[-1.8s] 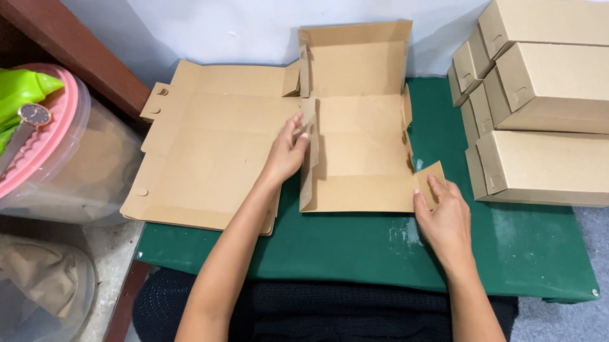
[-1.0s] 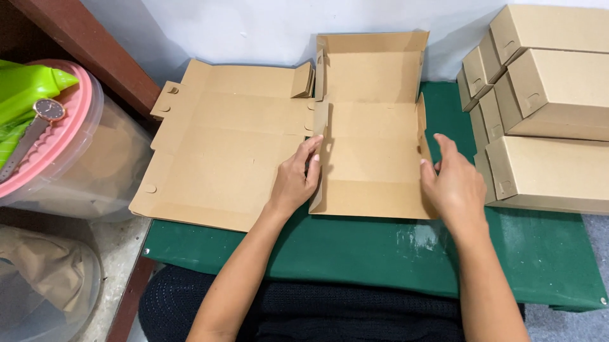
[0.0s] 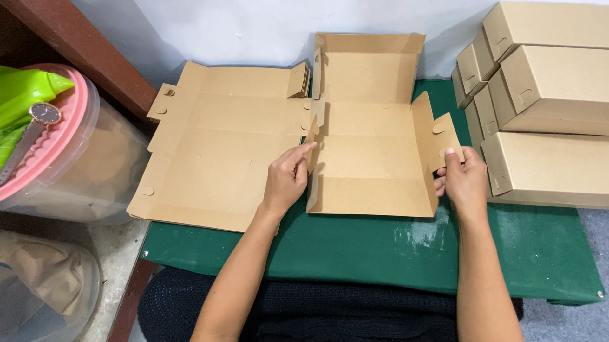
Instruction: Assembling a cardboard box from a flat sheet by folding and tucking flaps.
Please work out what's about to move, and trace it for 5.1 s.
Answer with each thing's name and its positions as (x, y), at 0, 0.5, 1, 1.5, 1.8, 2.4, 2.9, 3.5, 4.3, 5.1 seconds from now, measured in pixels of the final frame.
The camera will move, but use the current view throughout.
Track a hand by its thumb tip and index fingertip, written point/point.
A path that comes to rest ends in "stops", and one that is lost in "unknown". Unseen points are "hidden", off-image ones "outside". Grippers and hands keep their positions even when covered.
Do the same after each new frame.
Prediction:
brown cardboard box with hinged lid: (369, 138) (368, 137) (369, 132) (384, 134) stops
left hand: (300, 157)/(317, 146) (303, 186)/(315, 154) (305, 218)/(309, 145) (329, 180)/(328, 150) (329, 177)/(324, 158) (313, 159)/(324, 154) (311, 156)/(309, 145) (317, 160)/(310, 141) (319, 155)/(319, 143) (321, 157)/(319, 151)
right hand: (450, 151)/(445, 153) (445, 186)/(459, 174) (421, 206)/(439, 170) (440, 193)/(449, 189) (426, 185)/(446, 152) (329, 168)/(332, 168) (327, 159)/(330, 174) (326, 161)/(325, 168) (327, 163)/(333, 173) (335, 152)/(329, 152)

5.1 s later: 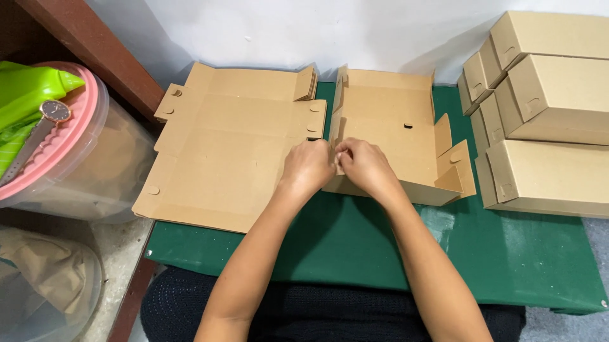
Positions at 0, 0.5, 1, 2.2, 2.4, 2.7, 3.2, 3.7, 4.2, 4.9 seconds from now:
left hand: (326, 162)/(324, 156) (350, 157)/(340, 123) (445, 178)/(460, 179) (439, 174)/(442, 174) (438, 174)/(442, 175) (437, 174)/(442, 176) (436, 175)/(442, 176) (437, 180)/(446, 177) (446, 186)/(439, 165) (437, 180)/(434, 182)
right hand: (340, 157)/(334, 158) (460, 153)/(463, 140) (464, 178)/(471, 164) (449, 182)/(464, 166) (448, 182)/(462, 168) (446, 181)/(460, 170) (443, 181)/(455, 173) (444, 180)/(454, 174) (459, 179)/(461, 174) (458, 176)/(461, 170)

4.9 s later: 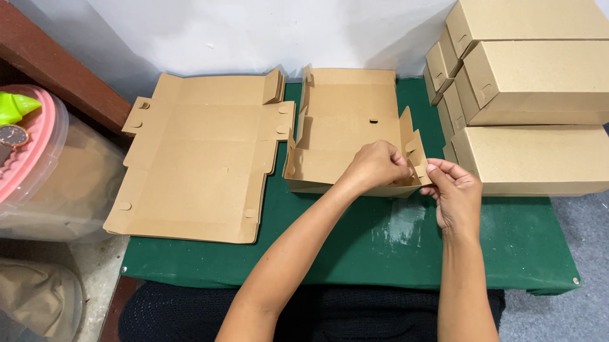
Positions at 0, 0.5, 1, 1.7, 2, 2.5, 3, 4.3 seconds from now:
brown cardboard box with hinged lid: (354, 136) (354, 137) (354, 138) (353, 139) (354, 137) (356, 138) (363, 132) (367, 136)
left hand: (406, 173)/(403, 175) (408, 176)/(408, 183) (408, 175)/(407, 179) (316, 115)/(321, 114) (296, 129)/(290, 124) (295, 135)/(296, 129) (288, 135)/(286, 124) (290, 132)/(290, 125)
right hand: (428, 167)/(430, 160) (425, 168)/(427, 162) (426, 166)/(425, 163) (412, 151)/(427, 142) (335, 130)/(332, 118) (308, 117)/(301, 112) (313, 136)/(308, 130) (305, 141)/(300, 140)

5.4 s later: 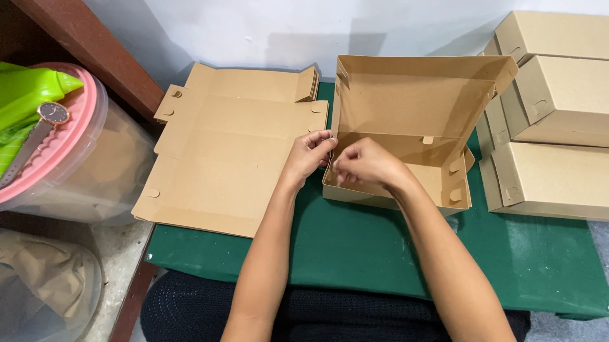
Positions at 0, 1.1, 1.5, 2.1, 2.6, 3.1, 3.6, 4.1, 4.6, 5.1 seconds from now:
brown cardboard box with hinged lid: (404, 143) (390, 137) (391, 138) (379, 137) (369, 142) (365, 140) (372, 139) (369, 138) (369, 145) (380, 130)
left hand: (339, 141)/(337, 135) (319, 139)/(306, 124) (457, 152)/(461, 136) (461, 132)/(442, 133) (419, 125)/(429, 123) (413, 123)/(424, 122) (441, 131)/(444, 137) (442, 143)/(440, 142) (407, 124)/(409, 129) (428, 153)/(428, 148)
right hand: (338, 166)/(336, 173) (450, 166)/(456, 158) (455, 169)/(449, 162) (459, 168)/(450, 174) (451, 171)/(448, 173) (450, 170)/(445, 173) (459, 148)/(446, 155) (437, 162)/(437, 170) (450, 168)/(447, 175) (448, 149)/(445, 153)

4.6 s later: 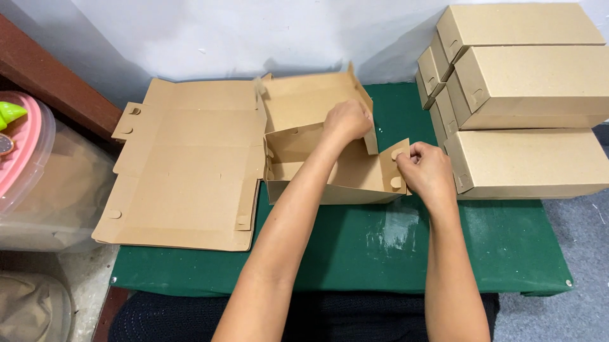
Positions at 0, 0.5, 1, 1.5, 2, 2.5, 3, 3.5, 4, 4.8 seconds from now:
brown cardboard box with hinged lid: (328, 144) (336, 129) (336, 130) (340, 125) (342, 125) (342, 126) (347, 127) (348, 127) (339, 131) (349, 128)
left hand: (362, 121)/(365, 125) (382, 147)/(382, 143) (388, 151)/(391, 136) (389, 155)/(393, 142) (392, 155)/(395, 150) (394, 157)/(396, 140) (392, 164)/(403, 161) (360, 133)/(363, 125) (278, 109)/(263, 76) (273, 116)/(261, 87)
right hand: (404, 160)/(403, 167) (401, 141)/(399, 146) (399, 141)/(400, 146) (398, 142)/(401, 147) (400, 145)/(401, 150) (407, 144)/(406, 147) (398, 140)/(402, 144) (409, 149)/(411, 157) (401, 144)/(407, 144) (272, 96)/(277, 97)

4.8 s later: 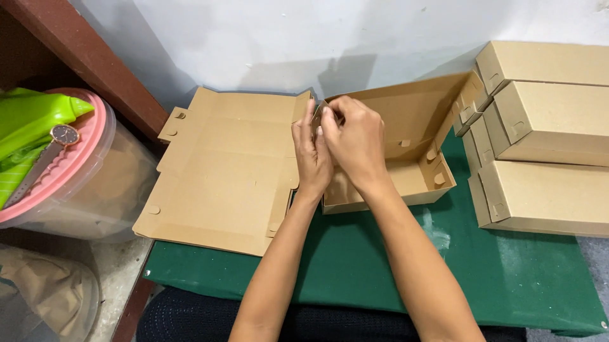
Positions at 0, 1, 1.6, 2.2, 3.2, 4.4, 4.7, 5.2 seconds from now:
brown cardboard box with hinged lid: (392, 147) (396, 155) (403, 156) (408, 158) (401, 164) (396, 173) (400, 170) (394, 165)
left hand: (319, 130)/(312, 102) (328, 139)/(327, 134) (330, 142)/(333, 134) (336, 144)/(323, 131) (321, 144)/(321, 147) (325, 141)/(326, 110) (431, 198)/(459, 188) (490, 163)/(494, 164)
right hand: (324, 111)/(327, 113) (333, 143)/(333, 142) (344, 144)/(340, 148) (342, 141)/(340, 143) (338, 139)/(337, 145) (463, 168)/(470, 185) (470, 172)/(472, 183) (465, 168)/(476, 182)

